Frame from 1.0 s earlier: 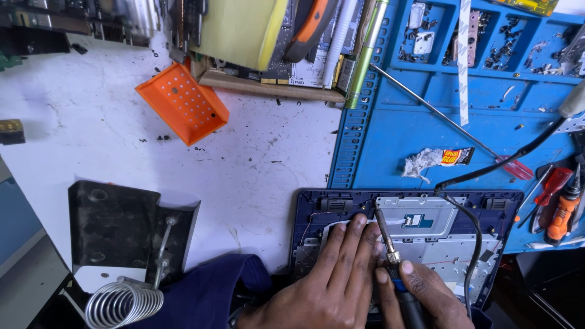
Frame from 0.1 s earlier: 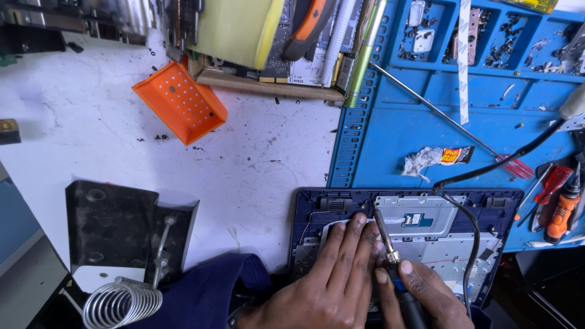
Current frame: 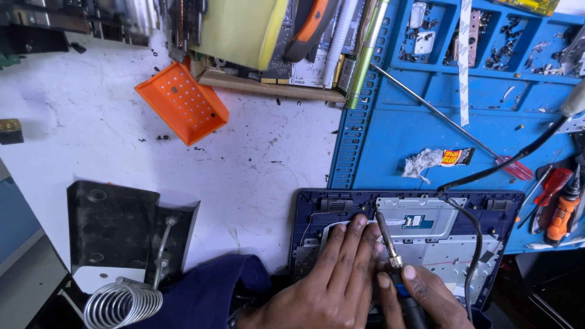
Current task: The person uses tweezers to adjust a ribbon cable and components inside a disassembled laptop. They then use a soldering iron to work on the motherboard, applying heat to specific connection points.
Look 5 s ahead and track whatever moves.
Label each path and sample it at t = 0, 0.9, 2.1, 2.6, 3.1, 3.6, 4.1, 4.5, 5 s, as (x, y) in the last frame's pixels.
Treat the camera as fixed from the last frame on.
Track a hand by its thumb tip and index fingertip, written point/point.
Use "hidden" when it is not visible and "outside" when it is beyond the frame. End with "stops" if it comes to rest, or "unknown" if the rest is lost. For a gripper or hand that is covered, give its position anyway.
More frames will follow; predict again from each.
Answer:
blue and black soldering iron: (400, 287) (398, 284) outside outside outside outside outside outside outside
left hand: (380, 283)/(381, 242) (370, 284)/(378, 244) (394, 320)/(398, 276) unknown
right hand: (393, 277)/(400, 263) (392, 275)/(389, 268) outside outside outside outside outside outside outside

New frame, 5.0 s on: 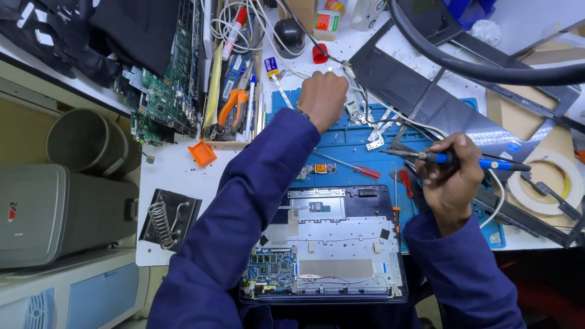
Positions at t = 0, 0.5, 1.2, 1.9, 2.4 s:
blue and black soldering iron: (445, 159) (441, 160) (398, 171) (330, 168) (393, 118)
small black plastic piece: hidden hidden (257, 185) (255, 172) (251, 173)
left hand: (339, 95)/(337, 96) (335, 95)/(339, 91) (268, 205)/(263, 185) (260, 174)/(260, 160) (256, 173)/(256, 160)
right hand: (460, 136)/(437, 152) (457, 137)/(433, 154) (382, 183)/(391, 161) (317, 174)/(321, 164) (382, 127)/(379, 111)

